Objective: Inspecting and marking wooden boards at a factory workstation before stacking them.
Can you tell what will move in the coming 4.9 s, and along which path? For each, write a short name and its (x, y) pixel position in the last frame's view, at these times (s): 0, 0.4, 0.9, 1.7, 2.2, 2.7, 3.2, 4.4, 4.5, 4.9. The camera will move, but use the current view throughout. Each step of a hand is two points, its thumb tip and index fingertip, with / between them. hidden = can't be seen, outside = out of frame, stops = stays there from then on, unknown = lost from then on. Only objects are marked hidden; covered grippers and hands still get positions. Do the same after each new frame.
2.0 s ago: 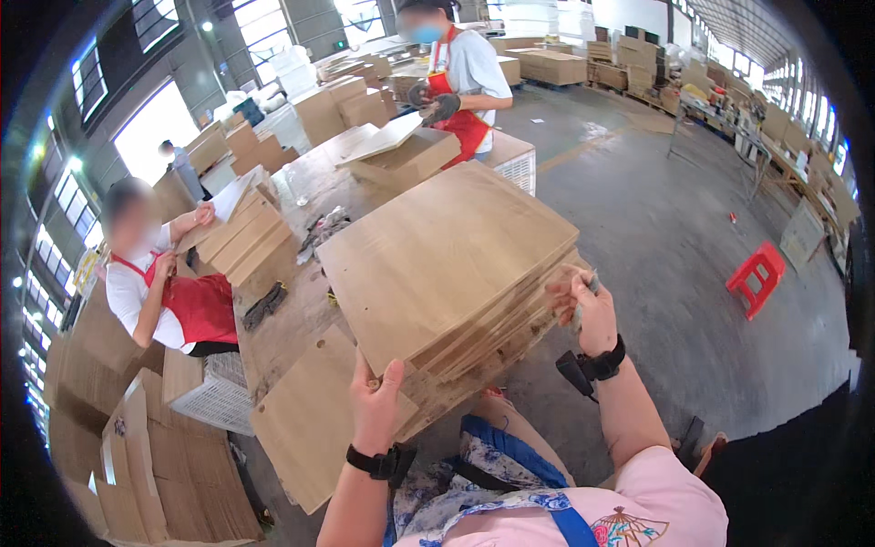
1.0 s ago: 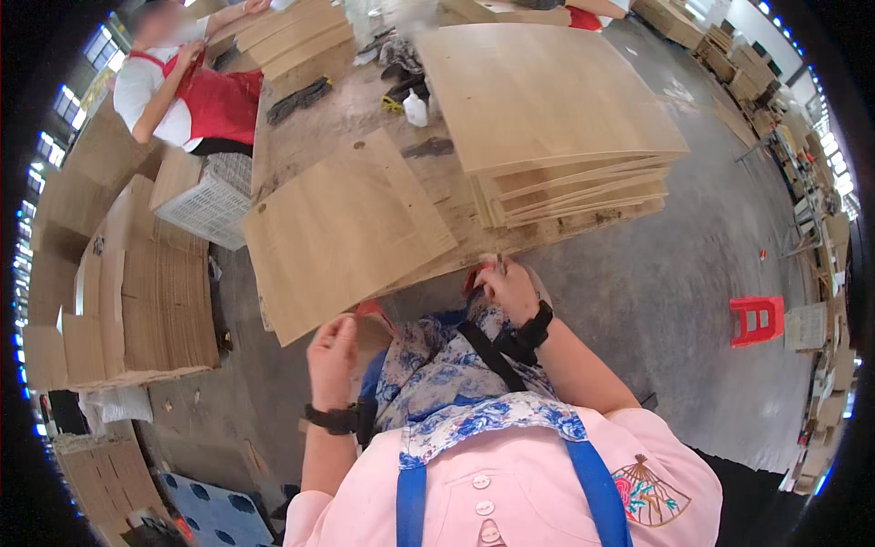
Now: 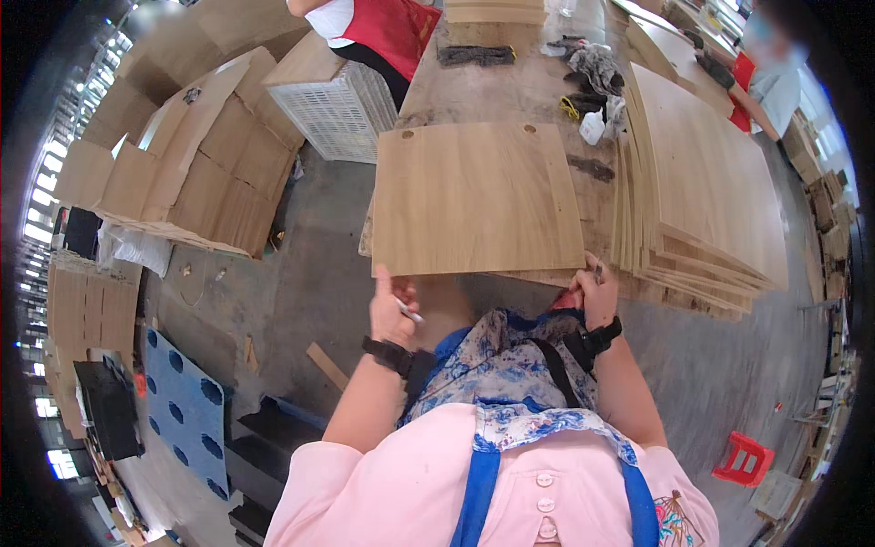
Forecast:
wooden board with drilled holes: (476, 198) (474, 196) (479, 202) (574, 149) (524, 197) (473, 226) (490, 217) (506, 226) (512, 223) (518, 229)
white marker: (409, 312) (446, 324) hidden hidden hidden hidden (366, 324) hidden hidden hidden
metal scraper blade: (597, 273) (603, 275) hidden hidden (650, 239) (610, 285) (583, 313) hidden hidden (584, 288)
left hand: (385, 266)/(402, 272) (456, 276)/(459, 282) (376, 266)/(380, 273) (470, 253)/(454, 238) (392, 271)/(403, 284) (357, 277)/(366, 287) (364, 293)/(366, 284) (418, 317)/(419, 300) (412, 313)/(411, 300) (408, 288)/(412, 280)
right hand: (582, 272)/(583, 254) (585, 274)/(584, 258) (567, 280)/(566, 266) (660, 144)/(619, 161) (616, 251)/(605, 217) (578, 285)/(578, 274) (570, 318)/(575, 293) (578, 341)/(579, 337) (585, 316)/(581, 322) (576, 288)/(563, 303)

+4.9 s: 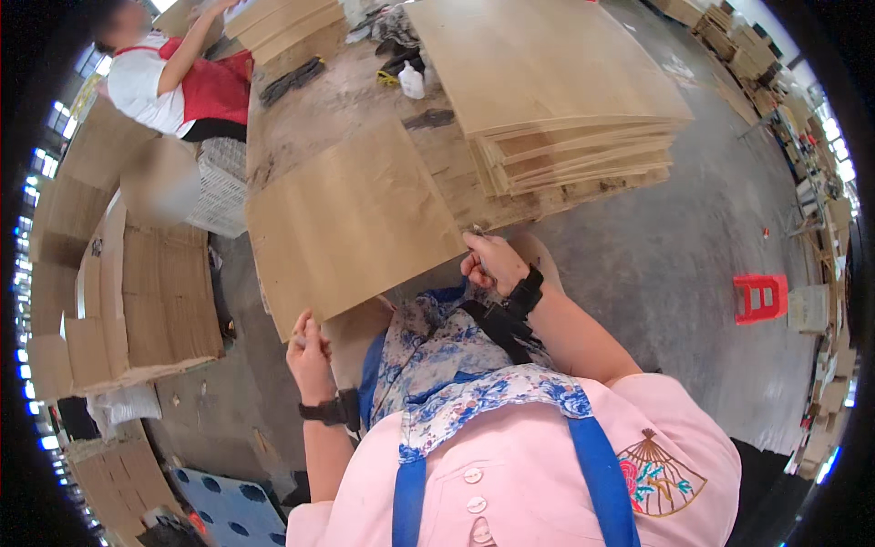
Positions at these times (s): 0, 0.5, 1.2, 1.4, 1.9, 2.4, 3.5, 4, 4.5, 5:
wooden board with drilled holes: (353, 226) (342, 231) (339, 230) (338, 235) (349, 229) (342, 235) (555, 69) (565, 61) stops
metal scraper blade: (476, 234) (490, 245) (499, 239) (498, 238) (491, 239) (473, 253) (674, 167) (548, 261) (473, 312) (468, 334)
left hand: (314, 323)/(317, 315) (359, 309)/(350, 293) (299, 340)/(284, 327) (294, 347)/(287, 341) (293, 356)/(290, 353) (273, 315)/(284, 327) (399, 128)/(403, 151) (429, 275)/(436, 280) (473, 320)/(476, 313) (463, 349)/(465, 342)
right hand: (467, 238)/(464, 258) (471, 250)/(471, 259) (476, 245)/(477, 254) (478, 242)/(478, 254) (474, 244)/(473, 254) (456, 261)/(457, 266) (684, 150)/(673, 158) (557, 277)/(546, 261) (495, 324)/(494, 317) (476, 349)/(483, 346)

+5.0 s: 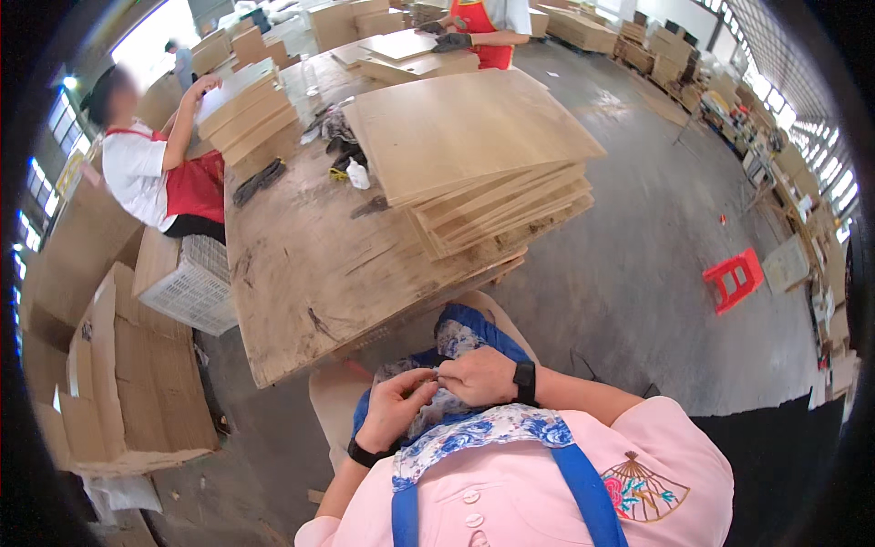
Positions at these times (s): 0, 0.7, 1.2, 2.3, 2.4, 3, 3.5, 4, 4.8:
white marker: hidden hidden (346, 275) (359, 263) stops
metal scraper blade: (437, 376) (432, 377) (341, 250) (337, 239) stops
left hand: (432, 385)/(434, 381) (431, 389)/(435, 389) (344, 286)/(346, 274) (272, 350)/(250, 350) (270, 355)/(249, 355) (268, 357)/(247, 358) (269, 354)/(248, 353) (290, 342)/(277, 327) unknown
right hand: (444, 383)/(451, 381) (438, 386)/(447, 386) (458, 348)/(453, 330) (569, 229)/(585, 222) (576, 244)/(573, 244) (576, 254)/(567, 250) (684, 210)/(677, 204) (557, 126)/(554, 142) (557, 151)/(555, 162)

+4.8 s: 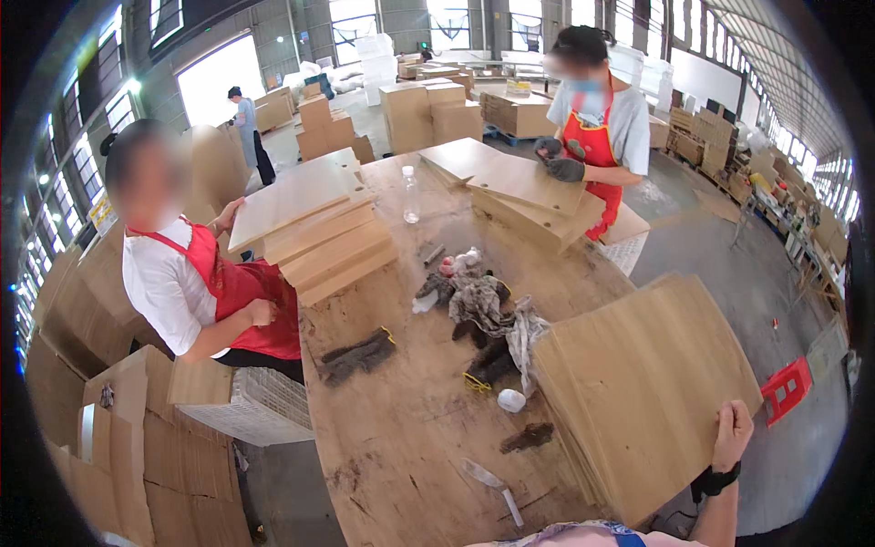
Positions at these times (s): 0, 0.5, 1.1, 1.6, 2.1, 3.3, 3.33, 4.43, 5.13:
stack of wooden boards: (643, 397) (643, 397) (658, 393) (676, 379) (677, 374) (692, 384) (692, 387) (706, 318) (670, 334)
right hand: (728, 406)/(724, 418) (724, 427)/(722, 428) (752, 347)/(727, 346) (746, 344)/(710, 341) (728, 331)/(697, 318) (707, 291)/(694, 312) (706, 292)/(694, 313) (746, 251)/(724, 245) (722, 295)/(707, 279)

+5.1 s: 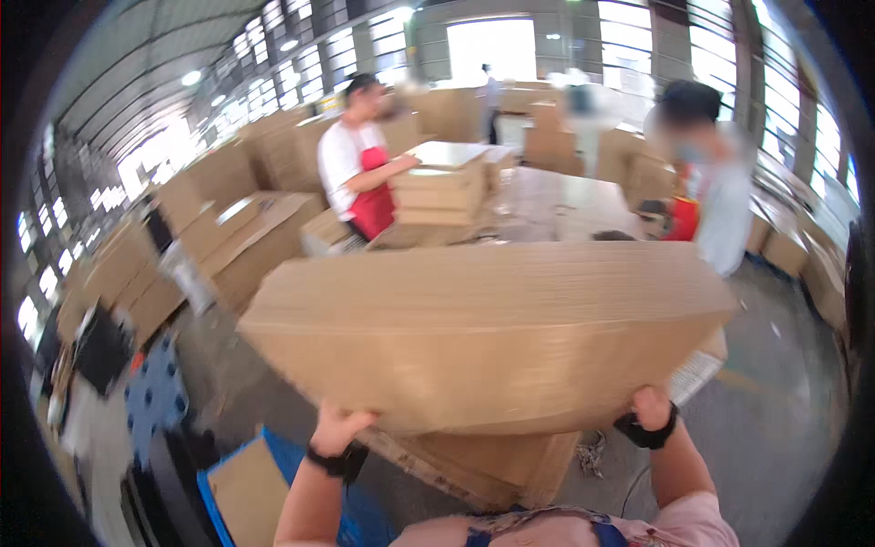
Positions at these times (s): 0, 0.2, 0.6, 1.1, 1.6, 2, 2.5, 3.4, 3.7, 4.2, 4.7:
stack of wooden boards: (492, 342) (475, 330) (477, 341) (594, 393) (722, 489) (762, 473) (790, 382) (750, 268) (725, 245) (698, 222) (703, 217)
left hand: (368, 415)/(367, 392) (348, 405)/(352, 385) (316, 401)/(339, 374) (468, 455)/(470, 405) (694, 462)/(691, 458) (751, 425)/(745, 431) (773, 354)/(767, 360) (731, 252)/(728, 260) (709, 229)/(706, 235) (682, 208)/(681, 216) (687, 201)/(687, 211)
right hand: (622, 394)/(617, 360) (613, 385)/(599, 353) (635, 407)/(624, 352) (735, 481)/(726, 427) (765, 534)/(754, 529) (782, 516)/(773, 513) (815, 416)/(807, 414) (781, 271)/(773, 275) (755, 237)/(749, 242) (726, 210)/(720, 216) (728, 209)/(722, 216)

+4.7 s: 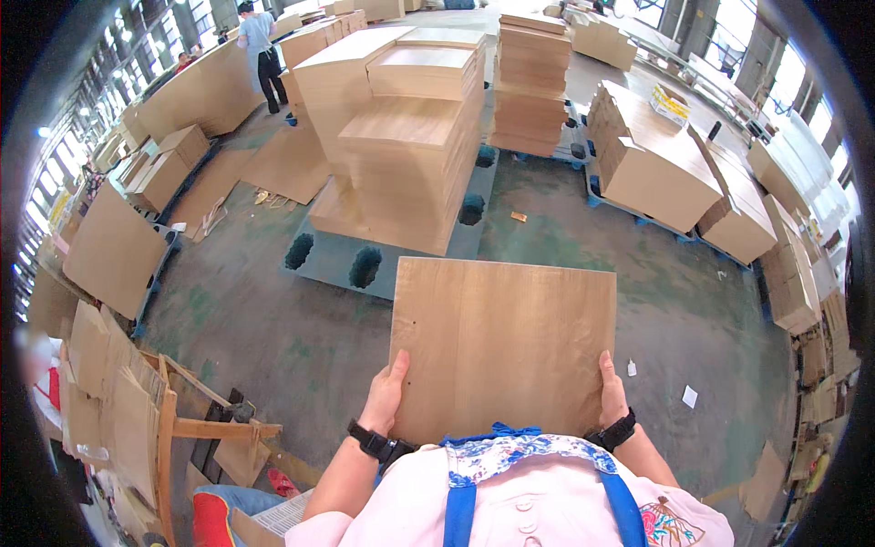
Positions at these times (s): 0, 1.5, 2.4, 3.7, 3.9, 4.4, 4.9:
stack of wooden boards: (503, 349) (586, 153) (502, 56) (423, 75) stops
left hand: (401, 355)/(417, 361) (544, 122)/(543, 140) (473, 30)/(474, 44) (484, 43)/(481, 48) (491, 79)/(486, 86) (541, 178)/(536, 192) (517, 223)/(511, 237)
right hand: (606, 354)/(579, 359) (648, 165)/(632, 170) (555, 54)/(543, 61) (492, 46)/(486, 55) (497, 86)/(495, 95) (471, 127)/(470, 132) (448, 172)/(451, 179)

